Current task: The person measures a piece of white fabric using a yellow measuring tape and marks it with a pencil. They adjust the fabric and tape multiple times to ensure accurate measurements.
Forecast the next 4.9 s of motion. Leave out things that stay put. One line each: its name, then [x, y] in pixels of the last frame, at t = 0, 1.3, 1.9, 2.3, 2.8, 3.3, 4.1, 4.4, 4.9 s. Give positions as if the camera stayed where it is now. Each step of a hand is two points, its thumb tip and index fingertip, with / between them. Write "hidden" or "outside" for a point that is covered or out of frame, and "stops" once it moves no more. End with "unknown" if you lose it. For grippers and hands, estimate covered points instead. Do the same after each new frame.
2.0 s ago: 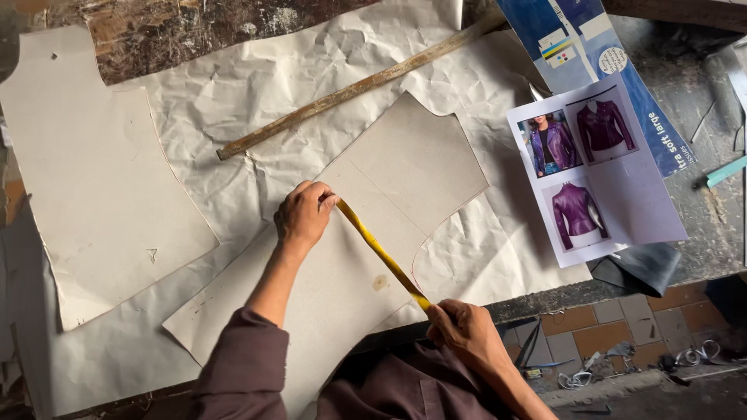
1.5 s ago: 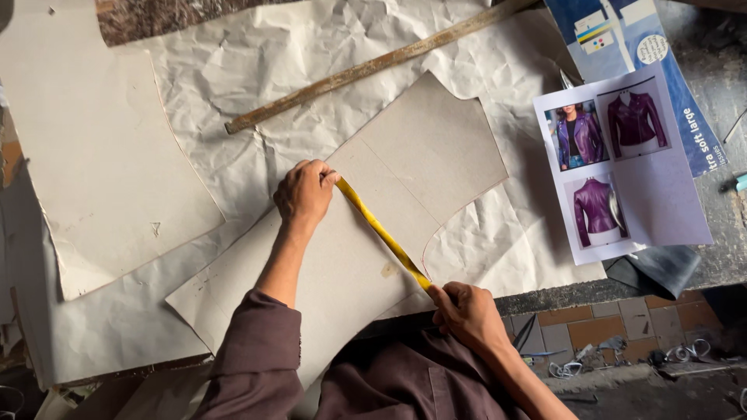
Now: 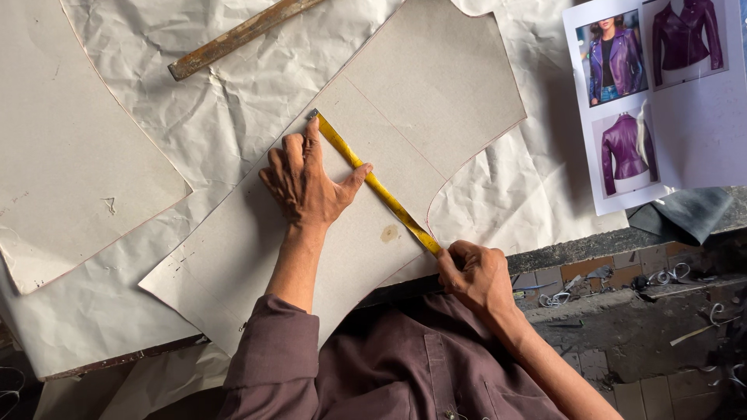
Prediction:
left hand: [374, 171]/[315, 122] [374, 173]/[316, 125] [372, 173]/[313, 123] [372, 175]/[314, 126] [371, 175]/[314, 128] [372, 174]/[316, 126] [370, 172]/[310, 123] [377, 172]/[318, 123] [365, 183]/[315, 128]

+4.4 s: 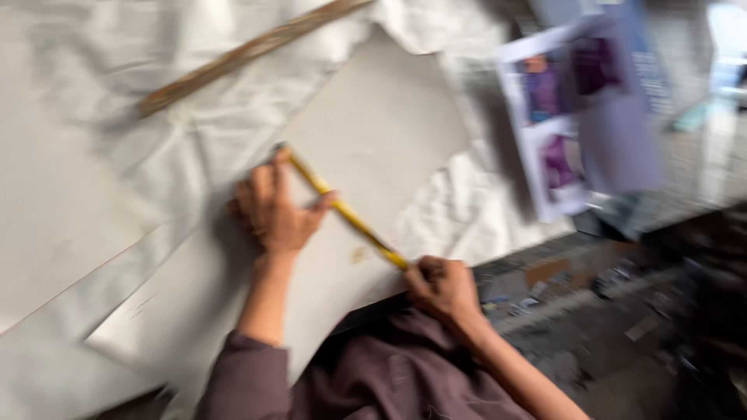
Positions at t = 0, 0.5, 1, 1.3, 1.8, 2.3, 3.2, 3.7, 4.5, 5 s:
yellow measuring tape: [348, 215] [343, 215] [313, 272] [344, 225] [340, 229] [320, 234] [319, 232] [320, 231] [321, 228] [320, 225]
white pattern piece with a brown stain: [321, 222] [321, 222] [312, 206] [343, 160] [347, 153] stops
left hand: [343, 193]/[282, 150] [331, 205]/[279, 155] [291, 261]/[250, 232] [324, 212]/[281, 187] [312, 218]/[262, 189] [295, 231]/[254, 211] [295, 232]/[253, 212] [301, 227]/[257, 207] [300, 212]/[250, 186] [302, 210]/[249, 182]
right hand: [411, 269]/[414, 278] [411, 267]/[411, 278] [396, 310]/[401, 309] [420, 278]/[419, 286] [410, 275]/[406, 282] [400, 281]/[405, 288] [398, 277]/[405, 288] [398, 277]/[406, 289] [388, 273]/[402, 285] [386, 268]/[405, 285]

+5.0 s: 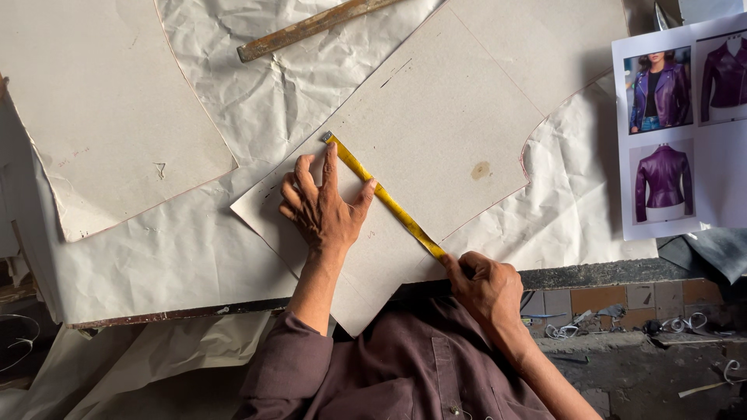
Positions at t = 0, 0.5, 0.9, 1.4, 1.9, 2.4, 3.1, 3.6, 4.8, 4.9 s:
yellow measuring tape: [390, 202] [388, 201] [389, 201] [388, 200] [387, 200] [386, 200] [392, 214] [438, 258] [449, 265] [438, 267]
white pattern piece with a brown stain: [434, 138] [434, 138] [434, 138] [434, 138] [434, 138] [434, 138] [434, 138] [436, 147] [371, 69] [372, 71]
left hand: [376, 184]/[333, 149] [373, 184]/[330, 148] [374, 186]/[331, 149] [374, 185]/[330, 148] [374, 185]/[330, 148] [375, 185]/[331, 149] [327, 271]/[304, 237] [352, 238]/[324, 220] [315, 160]/[274, 129] [383, 198]/[364, 154]
right hand: [446, 257]/[461, 280] [444, 257]/[457, 280] [444, 258]/[457, 281] [444, 257]/[457, 280] [445, 257]/[458, 279] [444, 258]/[458, 279] [447, 264]/[457, 285] [515, 300]/[512, 307] [538, 305]/[537, 313] [521, 310]/[520, 315]

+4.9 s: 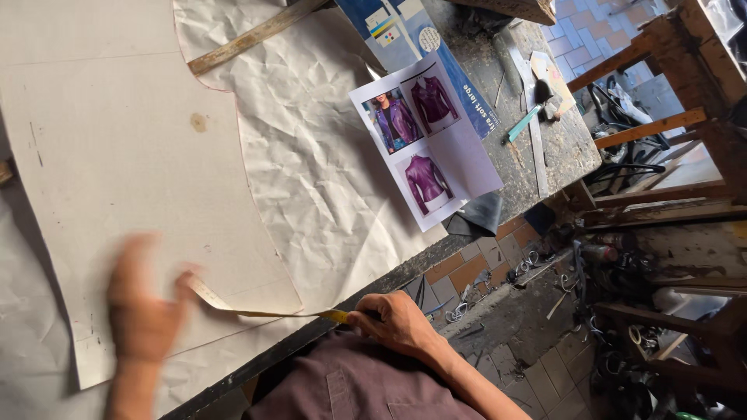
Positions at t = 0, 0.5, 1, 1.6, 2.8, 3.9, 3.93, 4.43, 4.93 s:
yellow measuring tape: [268, 314] [275, 332] [213, 320] [214, 325] [206, 309] [208, 306] [207, 306] [317, 321] [355, 298]
white pattern piece with a brown stain: [134, 157] [134, 157] [134, 157] [134, 157] [134, 157] [134, 157] [134, 157] [139, 168] [155, 212]
left hand: [193, 273]/[152, 239] [220, 362]/[202, 380] [111, 348]/[97, 364] [116, 351]/[65, 374] [111, 335]/[60, 374] [111, 335]/[62, 368] [115, 331]/[62, 363] [123, 299]/[79, 300] unknown
right hand: [349, 318]/[354, 322] [337, 301]/[346, 302] [287, 301]/[305, 299] [303, 304]/[325, 297] [296, 287]/[319, 278] [298, 287]/[317, 281] [298, 287]/[317, 282] [377, 287]/[375, 286] [419, 275]/[413, 273]

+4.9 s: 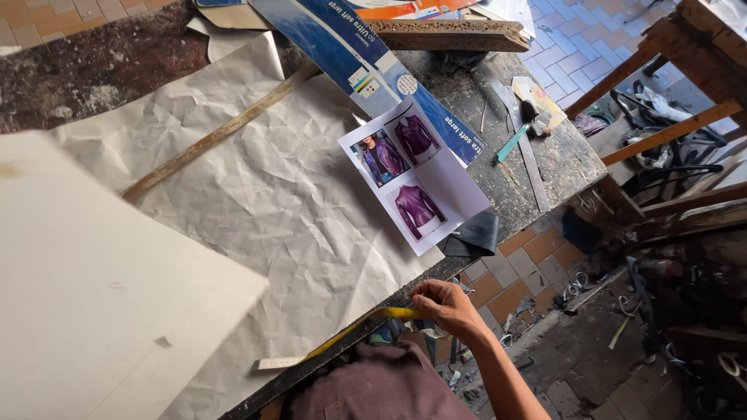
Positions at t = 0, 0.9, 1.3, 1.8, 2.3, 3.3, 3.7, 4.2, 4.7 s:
yellow measuring tape: [356, 324] [435, 246] [475, 117] [506, 255] [487, 245] [422, 292] [391, 315] [399, 310] [408, 305]
white pattern piece with a brown stain: [177, 255] [196, 331] [196, 331] [196, 331] [196, 331] [230, 307] [211, 320] [219, 319] [226, 313]
printed sheet with purple jacket photos: [413, 175] [413, 175] [483, 48] [458, 80] stops
orange pen with blue cap: hidden hidden [462, 191] [462, 191] [460, 188] [431, 285] [416, 298] [435, 288] [436, 291]
right hand: [415, 299]/[411, 298] [479, 187]/[485, 180] [518, 97]/[517, 99] [540, 228]/[525, 214] [454, 200]/[468, 199] [394, 277]/[396, 257] [378, 282]/[381, 260] [393, 278]/[393, 253] [398, 278]/[398, 254]

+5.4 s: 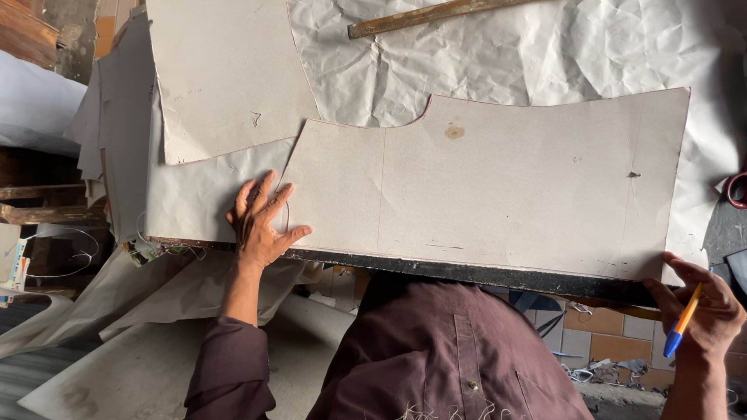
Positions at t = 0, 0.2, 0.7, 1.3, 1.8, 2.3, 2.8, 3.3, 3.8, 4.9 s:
yellow measuring tape: [636, 310] [638, 313] [638, 312] [637, 312] [657, 308] [680, 304] [503, 217] [495, 208] [542, 225] [616, 341]
white pattern piece with a brown stain: [479, 189] [480, 188] [462, 190] [459, 189] [475, 186] stops
orange pen with blue cap: [684, 318] [681, 320] [680, 325] [681, 328] [676, 320] outside [517, 105] [486, 81] [610, 99] [654, 256]
left hand: [317, 230]/[294, 186] [316, 229]/[294, 184] [314, 231]/[293, 191] [319, 234]/[295, 192] [334, 205]/[329, 173] [455, 192]/[451, 150] [456, 188]/[456, 137] [456, 190]/[457, 138] [455, 191]/[456, 141] [317, 207]/[290, 164]
right hand: [645, 274]/[667, 264] [643, 272]/[663, 259] [656, 275]/[677, 252] [657, 276]/[676, 256] [654, 275]/[674, 254] outside/[736, 224] [465, 90]/[464, 91] [441, 74]/[440, 72] [559, 89]/[555, 88] [592, 247]/[621, 202]

